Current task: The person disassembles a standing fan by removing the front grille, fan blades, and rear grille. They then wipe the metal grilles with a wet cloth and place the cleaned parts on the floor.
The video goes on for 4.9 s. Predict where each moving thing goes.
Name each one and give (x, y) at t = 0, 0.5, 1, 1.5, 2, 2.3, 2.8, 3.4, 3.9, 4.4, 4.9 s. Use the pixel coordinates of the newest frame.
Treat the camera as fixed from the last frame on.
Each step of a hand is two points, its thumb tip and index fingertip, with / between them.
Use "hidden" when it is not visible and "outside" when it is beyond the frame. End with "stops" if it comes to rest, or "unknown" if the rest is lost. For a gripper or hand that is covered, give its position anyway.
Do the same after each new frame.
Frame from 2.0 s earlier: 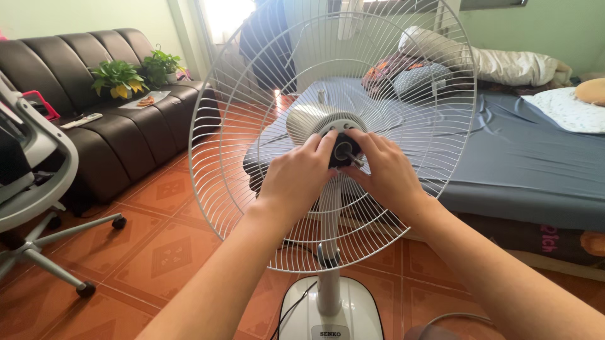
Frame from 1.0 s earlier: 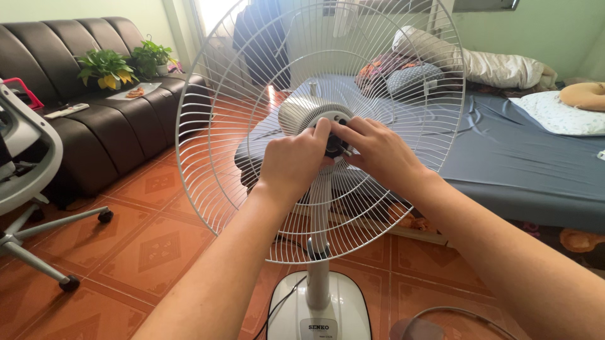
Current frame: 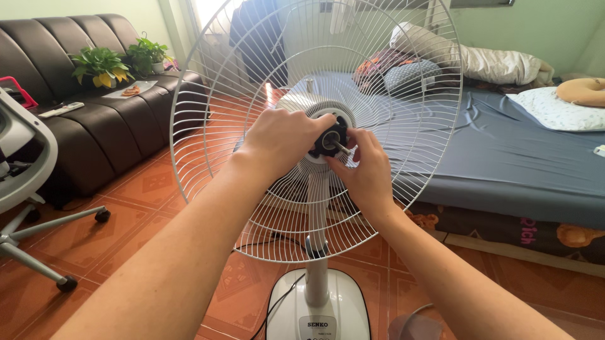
left hand: (310, 137)/(320, 124) (331, 149)/(315, 120) (319, 153)/(335, 111) (321, 154)/(325, 117) (311, 163)/(310, 133) (312, 169)/(308, 146) (307, 170)/(302, 170) (315, 122)/(326, 114) (322, 130)/(340, 130) (316, 131)/(337, 124) (311, 139)/(327, 132)
right hand: (326, 160)/(344, 133) (349, 146)/(340, 107) (352, 175)/(344, 163) (349, 159)/(337, 152) (354, 150)/(346, 141) (361, 145)/(351, 135) (373, 136)/(362, 125) (334, 171)/(325, 165) (332, 162)/(322, 159) (339, 160)/(329, 158) (350, 150)/(342, 145)

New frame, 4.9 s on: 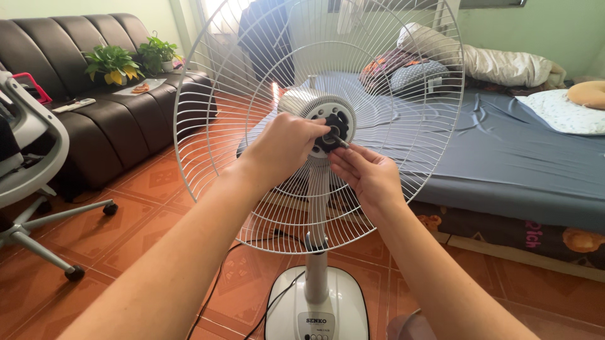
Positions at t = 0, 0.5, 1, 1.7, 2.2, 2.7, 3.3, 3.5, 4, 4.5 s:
black plastic lock nut: (331, 133) (325, 129) (323, 130) (339, 135) (335, 136) (329, 140) (326, 136) (328, 135) (331, 123) (328, 120)
left hand: (311, 137)/(327, 131) (305, 153)/(315, 140) (300, 163)/(312, 148) (330, 132)/(360, 112) (316, 143)/(352, 115) (307, 146)/(339, 122) (299, 151)/(322, 123) (304, 146)/(321, 126) (310, 150)/(321, 129) (316, 151)/(322, 133)
right hand: (351, 149)/(343, 144) (351, 137)/(345, 132) (356, 132)/(348, 126) (326, 163)/(315, 157) (329, 160)/(317, 153) (332, 160)/(319, 156) (337, 158)/(328, 151) (343, 155)/(333, 149) (359, 134)/(351, 127) (359, 125)/(351, 113)

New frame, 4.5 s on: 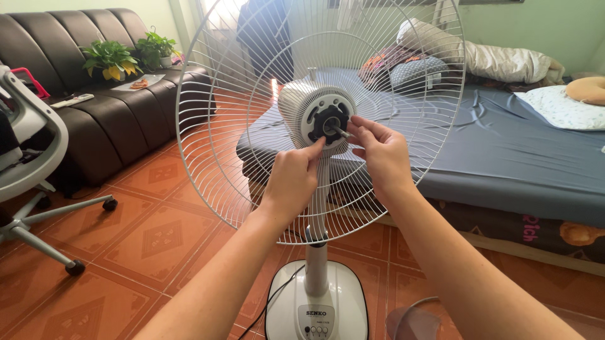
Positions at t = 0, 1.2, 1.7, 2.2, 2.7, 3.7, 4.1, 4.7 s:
left hand: (317, 155)/(324, 136) (309, 142)/(331, 116) (305, 144)/(318, 120) (307, 150)/(317, 127) (312, 161)/(320, 142) (313, 164)/(322, 158) (301, 130)/(327, 99) (296, 138)/(320, 100)
right hand: (361, 129)/(352, 117) (345, 154)/(333, 147) (351, 149)/(348, 136) (356, 144)/(351, 127) (368, 126)/(358, 106) (369, 121)/(357, 101) (327, 167)/(311, 163) (336, 159)/(319, 152)

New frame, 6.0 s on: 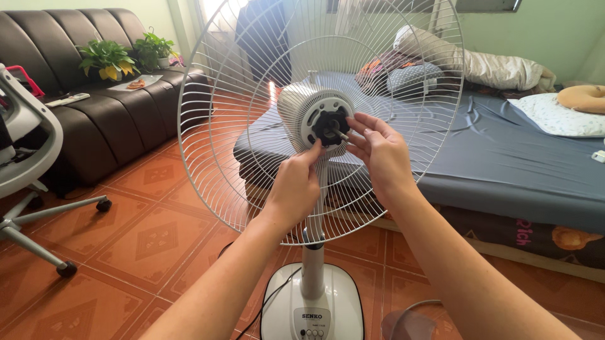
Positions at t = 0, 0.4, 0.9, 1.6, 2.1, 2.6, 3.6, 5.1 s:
black plastic lock nut: (331, 127) (329, 128) (331, 129) (338, 132) (337, 133) (335, 134) (343, 142) (500, 281)
left hand: (310, 164)/(322, 139) (313, 170)/(323, 147) (305, 144)/(317, 140) (316, 131)/(349, 111) (316, 125)/(332, 115) (303, 146)/(314, 123) (313, 166)/(324, 139) (494, 300)/(490, 271)
right hand: (372, 128)/(357, 114) (370, 124)/(354, 109) (365, 152)/(350, 146) (332, 162)/(317, 149) (346, 164)/(330, 153) (365, 152)/(348, 138) (377, 147)/(357, 134) (505, 305)/(521, 284)

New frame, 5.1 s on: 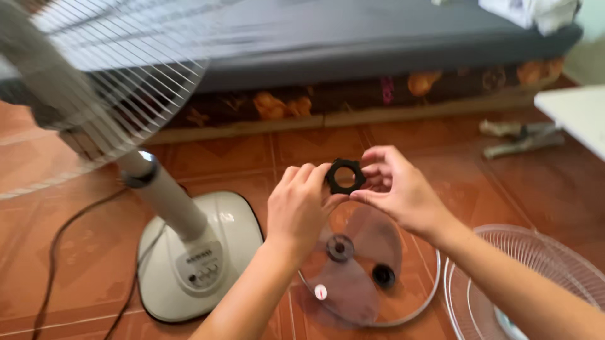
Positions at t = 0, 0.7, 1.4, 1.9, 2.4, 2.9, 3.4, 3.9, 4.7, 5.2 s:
black plastic lock nut: (345, 177) (392, 230) (392, 248) (400, 242) (408, 251) hidden hidden hidden hidden hidden
white wire rear fan grille: (66, 57) (66, 57) (66, 57) (66, 57) (66, 57) (66, 57) (66, 57) (66, 57) outside hidden
left hand: (345, 196)/(331, 164) (374, 245)/(372, 217) (367, 248)/(363, 228) (372, 238)/(364, 217) (324, 225)/(312, 200) (31, 320)/outside unknown
right hand: (356, 194)/(362, 160) (391, 245)/(392, 225) (392, 261)/(395, 245) (388, 247)/(394, 228) (345, 206)/(342, 193) (146, 202)/(120, 183) outside outside outside outside

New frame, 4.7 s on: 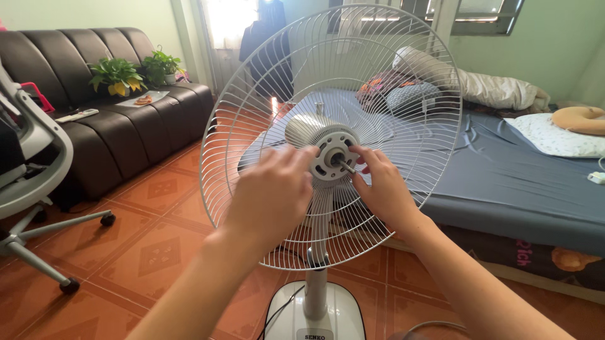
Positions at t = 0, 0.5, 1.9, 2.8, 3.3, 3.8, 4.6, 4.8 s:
white wire rear fan grille: (335, 155) (336, 156) (326, 160) (341, 172) (377, 185) (442, 210) (471, 282) (475, 295)
left hand: (308, 179)/(312, 148) (225, 176)/(213, 148) (197, 166)/(226, 163) (201, 183)/(230, 175) (242, 194)/(266, 185) (340, 209)/(352, 200) (397, 248)/(405, 252) (402, 254)/(409, 261)
right hand: (353, 176)/(350, 147) (349, 177)/(351, 148) (436, 143)/(432, 135) (460, 158)/(459, 144) (504, 175)/(501, 159) (573, 211)/(571, 203) outside outside

